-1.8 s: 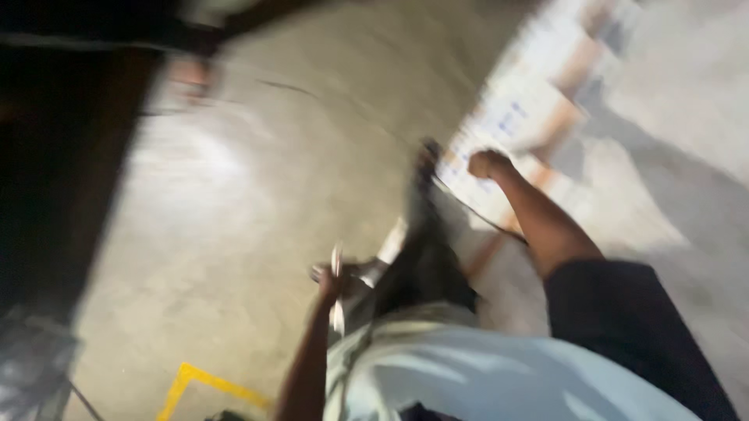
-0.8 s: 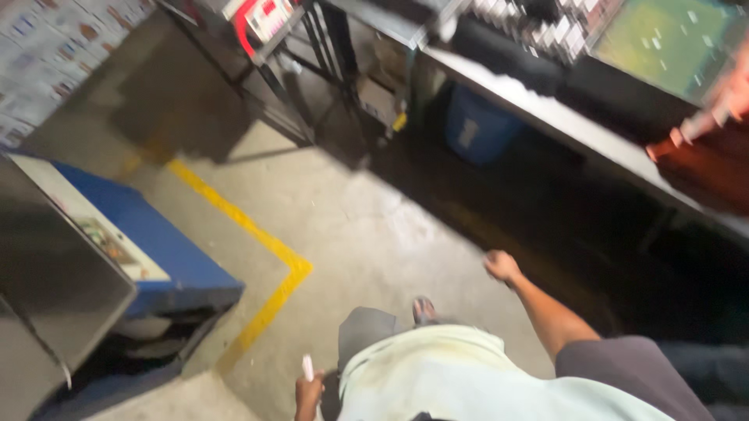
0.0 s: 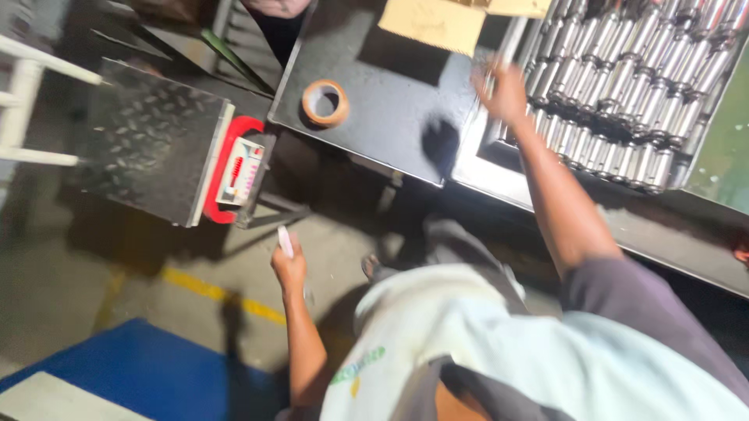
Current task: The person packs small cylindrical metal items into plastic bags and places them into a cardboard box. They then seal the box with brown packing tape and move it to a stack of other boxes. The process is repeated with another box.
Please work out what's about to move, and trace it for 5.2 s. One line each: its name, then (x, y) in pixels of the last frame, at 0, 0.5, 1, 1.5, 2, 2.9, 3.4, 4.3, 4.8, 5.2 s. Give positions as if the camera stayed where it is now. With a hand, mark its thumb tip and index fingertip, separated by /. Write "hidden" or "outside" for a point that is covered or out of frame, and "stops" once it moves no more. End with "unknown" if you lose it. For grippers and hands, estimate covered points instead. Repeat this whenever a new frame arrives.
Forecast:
bundle of plastic bags: (288, 253) (374, 158) (376, 166) (412, 161) (466, 170) (433, 161) (366, 156) (457, 131) (448, 156) (365, 188)
open cardboard box with dividers: (468, 9) (452, 38) (438, 127) (437, 120) stops
shiny metal cylinder: hidden hidden hidden hidden hidden (472, 168) (406, 144) (406, 144) (406, 144) hidden
left hand: (297, 235)/(296, 248) (378, 161)/(380, 139) (400, 171)/(402, 162) (419, 142)/(428, 143) (491, 167)/(483, 159) (450, 144)/(456, 146) (395, 139)/(392, 130) (475, 137)/(462, 138) (458, 152)/(457, 152) (370, 172)/(376, 168)
right hand: (468, 73)/(475, 67) (441, 88)/(464, 54) (454, 209)/(467, 190) (463, 165)/(467, 163) (504, 184)/(511, 155) (480, 167)/(474, 162) (421, 162)/(425, 143) unknown

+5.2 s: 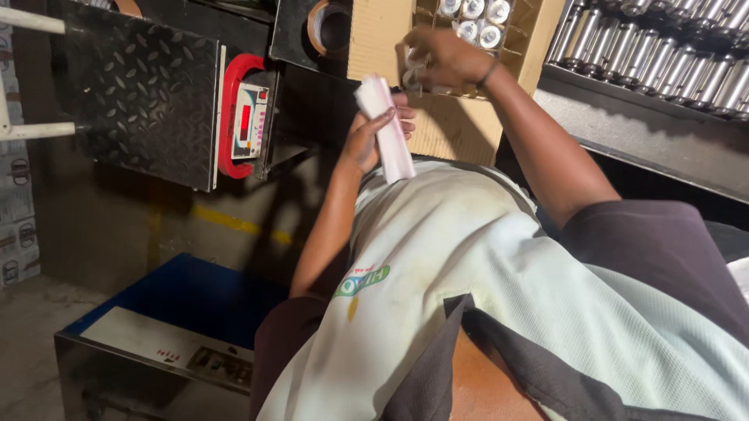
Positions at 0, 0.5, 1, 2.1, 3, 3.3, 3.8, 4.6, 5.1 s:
bundle of plastic bags: (386, 126) (493, 51) (487, 60) (468, 113) (497, 77) (527, 108) (500, 124) (420, 112) (509, 110)
shiny metal cylinder: (414, 61) (424, 81) (424, 81) (424, 81) (424, 81) (424, 81) (424, 81) hidden hidden
left hand: (391, 107)/(397, 100) (508, 68)/(495, 57) (509, 63)/(501, 57) (468, 75)/(471, 66) (521, 78)/(513, 77) (529, 97)/(529, 103) (508, 121)/(512, 112) (438, 92)/(443, 88) (524, 107)/(520, 91)
right hand: (420, 77)/(411, 47) (526, 94)/(548, 78) (679, 32)/(674, 42) (506, 84)/(515, 85) (672, 50)/(660, 56) (553, 109)/(544, 96) (507, 109)/(506, 100) (472, 113)/(483, 84) (544, 127)/(565, 91)

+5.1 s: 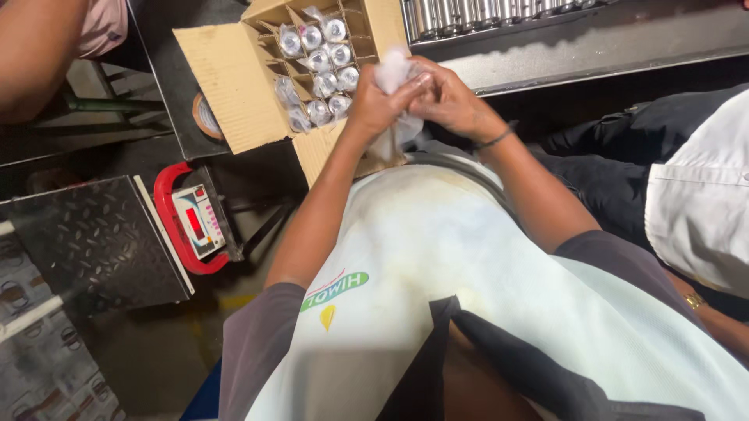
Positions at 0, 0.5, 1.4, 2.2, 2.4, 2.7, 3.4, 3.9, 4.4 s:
bundle of plastic bags: (390, 94) (351, 79) (327, 134) (347, 80) (357, 83) (404, 94) (316, 153) (360, 64) (337, 82)
left hand: (399, 84)/(391, 72) (369, 70)/(363, 79) (338, 114)/(342, 105) (367, 80)/(358, 86) (374, 75)/(364, 80) (399, 91)/(402, 84) (311, 132)/(319, 121) (379, 77)/(375, 73) (350, 81)/(340, 84)
right hand: (418, 96)/(417, 56) outside/(479, 11) (380, 109)/(377, 79) unknown

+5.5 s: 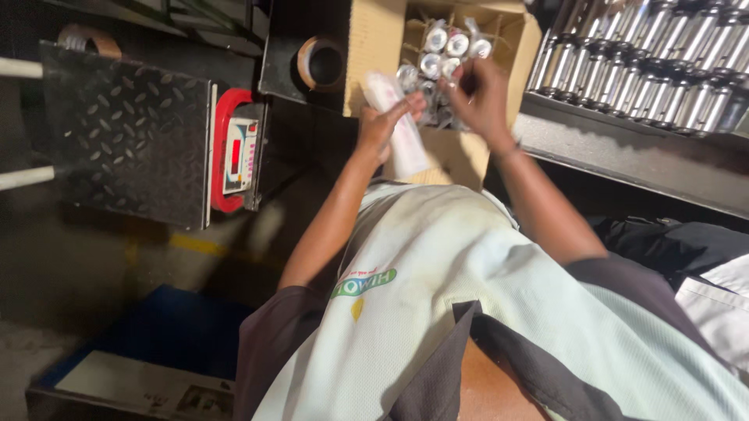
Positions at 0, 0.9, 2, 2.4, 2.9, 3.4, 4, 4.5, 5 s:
bundle of plastic bags: (394, 123) (441, 92) (389, 116) (389, 115) (469, 102) (456, 93) (382, 122) (391, 130) (464, 108)
shiny metal cylinder: hidden hidden (416, 64) (433, 41) hidden hidden hidden hidden hidden
shiny metal cylinder: hidden hidden hidden hidden hidden hidden (424, 62) (411, 44) (411, 44)
left hand: (416, 106)/(420, 97) (457, 95)/(442, 93) (396, 111)/(387, 100) (402, 89)/(399, 70) (483, 103)/(482, 97) (474, 91)/(460, 90) (378, 72)/(382, 90) (409, 109)/(414, 99) (489, 100)/(476, 104)

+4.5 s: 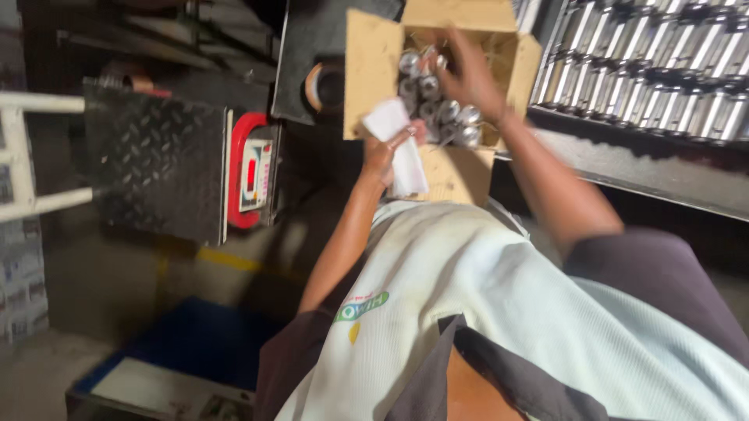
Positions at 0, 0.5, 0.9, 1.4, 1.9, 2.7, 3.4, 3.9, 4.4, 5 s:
bundle of plastic bags: (398, 146) (469, 123) (449, 98) (399, 118) (398, 152) (443, 97) (425, 119) (404, 146) (454, 119) (473, 115)
shiny metal cylinder: hidden hidden (614, 40) (436, 111) (424, 43) (415, 43) stops
shiny metal cylinder: hidden hidden hidden hidden hidden hidden (462, 130) (459, 64) hidden hidden
left hand: (415, 125)/(420, 116) (494, 114)/(481, 118) (467, 97)/(458, 88) (408, 87)/(414, 85) (407, 129)/(413, 119) (460, 106)/(452, 102) (437, 95)/(442, 101) (421, 126)/(420, 114) (481, 112)/(483, 109) (492, 120)/(485, 118)
right hand: (419, 77)/(417, 56) (504, 143)/(502, 106) (589, 37)/(605, 55) (448, 104)/(445, 91) (420, 35)/(430, 24) (562, 85)/(594, 80) (478, 117)/(472, 111) (452, 89)/(453, 55) (518, 128)/(529, 121) (669, 116)/(674, 131)

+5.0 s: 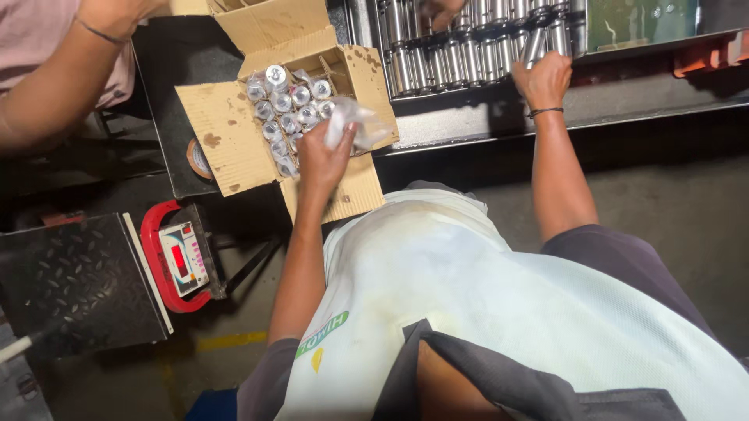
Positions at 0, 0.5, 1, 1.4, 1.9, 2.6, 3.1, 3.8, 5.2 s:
bundle of plastic bags: (336, 129) (369, 121) (322, 181) (328, 166) (324, 167) (319, 168) (312, 177) (328, 157) (331, 133)
shiny metal cylinder: (535, 47) (435, 95) (338, 143) (341, 138) (340, 129) (358, 171) (335, 153) hidden hidden
shiny metal cylinder: (561, 40) hidden hidden hidden hidden hidden hidden (369, 129) (357, 138)
left hand: (352, 126)/(349, 126) (382, 124)/(384, 131) (337, 169)/(338, 174) (340, 155)/(339, 155) (339, 143)/(341, 152) (332, 156)/(333, 165) (312, 151)/(314, 151) (351, 150)/(338, 136) (350, 120)/(353, 112)
right hand: (522, 57)/(534, 67) (359, 147)/(354, 110) (341, 158)/(345, 142) (345, 142)/(345, 131) (346, 124)/(350, 127) (364, 160)/(356, 153) (371, 132)/(371, 130) (367, 136)/(366, 129) (373, 113)/(382, 113)

